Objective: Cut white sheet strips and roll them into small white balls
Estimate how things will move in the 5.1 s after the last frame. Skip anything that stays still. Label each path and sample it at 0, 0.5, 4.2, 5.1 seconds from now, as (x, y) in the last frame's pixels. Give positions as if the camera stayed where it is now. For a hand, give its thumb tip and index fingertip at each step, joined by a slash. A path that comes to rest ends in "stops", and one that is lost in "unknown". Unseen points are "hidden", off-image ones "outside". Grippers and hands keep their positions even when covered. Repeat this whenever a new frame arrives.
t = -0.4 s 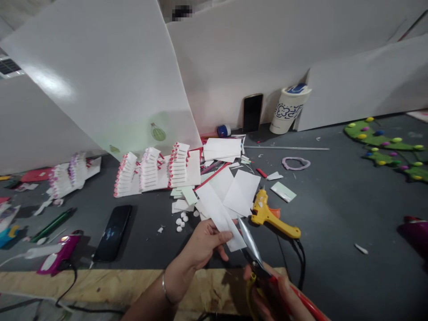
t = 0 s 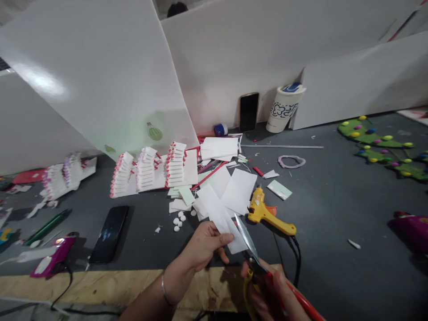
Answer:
white paper strip: (223, 219) (222, 220) (226, 237) (231, 239)
left hand: (238, 238)/(240, 233) (236, 239)/(239, 237) (228, 224)/(232, 223) (232, 231)/(233, 227)
right hand: (272, 268)/(242, 278) (274, 275)/(242, 284) (265, 283)/(235, 265) (272, 287)/(253, 277)

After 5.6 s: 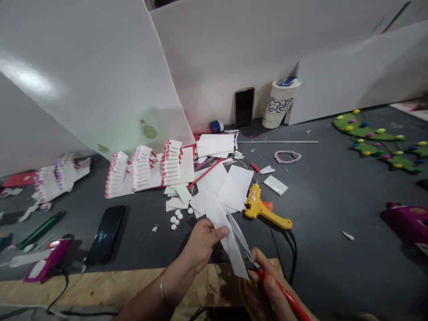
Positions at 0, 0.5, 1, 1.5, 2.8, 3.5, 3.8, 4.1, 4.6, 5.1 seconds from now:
scissors with red and yellow handles: (254, 266) (253, 267) (257, 268) (261, 269) hidden (278, 240) (321, 195) (316, 199) stops
white paper strip: (228, 238) (226, 237) (228, 247) (230, 249) (230, 252) (232, 248) (225, 240) (218, 232) (204, 232) (203, 224)
white paper strip: hidden hidden hidden hidden hidden hidden hidden hidden (218, 217) (219, 182)
left hand: (231, 229)/(233, 227) (223, 222)/(229, 223) (230, 229)/(235, 230) (230, 231)/(236, 231) (231, 230)/(236, 230) (231, 227)/(232, 222) (222, 221)/(222, 216) (211, 211)/(210, 205) (200, 208)/(201, 200) (196, 200)/(197, 200)

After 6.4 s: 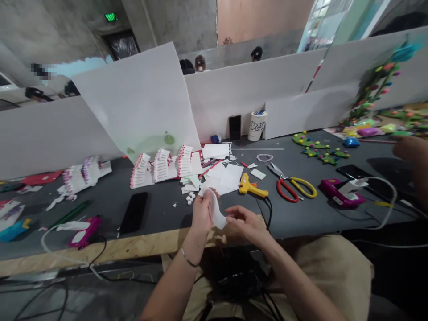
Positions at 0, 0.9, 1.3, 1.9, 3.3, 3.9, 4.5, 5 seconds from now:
white paper strip: (217, 212) (223, 216) (223, 213) stops
left hand: (212, 191)/(212, 192) (207, 224)/(210, 223) (206, 219)/(206, 223) (207, 217)/(206, 219) (206, 215)/(204, 221) (205, 215)/(206, 214) (211, 220)/(226, 216) (213, 222)/(224, 218)
right hand: (227, 216)/(224, 210) (242, 216)/(237, 217) (241, 211)/(242, 215) (241, 208)/(243, 212) (241, 210)/(247, 216) (241, 209)/(246, 210) (245, 205)/(245, 204) (220, 240)/(223, 214)

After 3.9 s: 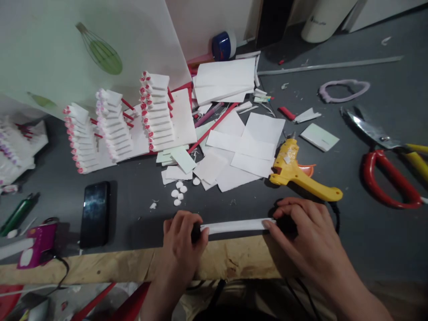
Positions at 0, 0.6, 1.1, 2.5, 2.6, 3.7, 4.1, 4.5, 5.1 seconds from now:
white paper strip: (235, 226) (244, 225) (239, 224) (244, 227) (246, 225) (238, 222) (238, 226) (239, 229) (235, 227)
left hand: (201, 227)/(203, 225) (212, 230)/(237, 227) (216, 235)/(234, 229) (227, 236)/(226, 229) (224, 234)/(225, 228) (223, 231)/(223, 229) (227, 232)/(231, 225) (217, 235)/(222, 228) (205, 231)/(205, 230)
right hand: (269, 220)/(276, 218) (281, 218)/(280, 215) (228, 273)/(234, 229) (268, 235)/(266, 236) (270, 232)/(271, 235) (253, 227)/(245, 220) (258, 232)/(245, 223) (268, 237)/(255, 229) (268, 228)/(265, 226)

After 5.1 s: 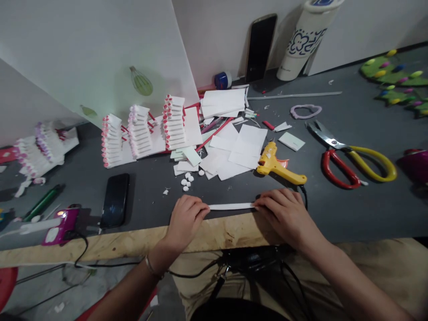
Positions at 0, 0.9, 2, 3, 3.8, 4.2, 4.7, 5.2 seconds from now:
left hand: (207, 209)/(207, 210) (207, 206)/(204, 211) (209, 209)/(213, 211) (219, 211)/(220, 209) (225, 208)/(222, 209) (223, 206)/(221, 207) (216, 206)/(214, 208) (212, 206)/(208, 208)
right hand: (257, 205)/(255, 206) (257, 199)/(264, 205) (265, 210)/(256, 210) (250, 205)/(244, 206) (245, 204)/(245, 208) (246, 200)/(248, 206) stops

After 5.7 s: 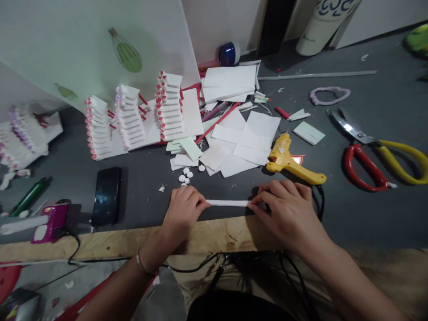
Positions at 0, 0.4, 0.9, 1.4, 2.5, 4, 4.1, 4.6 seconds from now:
left hand: (208, 202)/(203, 207) (208, 202)/(203, 206) (206, 205)/(233, 205) (209, 207)/(237, 206) (183, 212)/(208, 204) (218, 204)/(217, 206) (218, 203)/(216, 205) (218, 199)/(215, 203)
right hand: (253, 200)/(256, 206) (252, 198)/(257, 205) (252, 200)/(258, 202) (255, 201)/(260, 200) (256, 210)/(241, 207) (250, 203)/(246, 205) (249, 202)/(247, 203) (249, 199)/(249, 202)

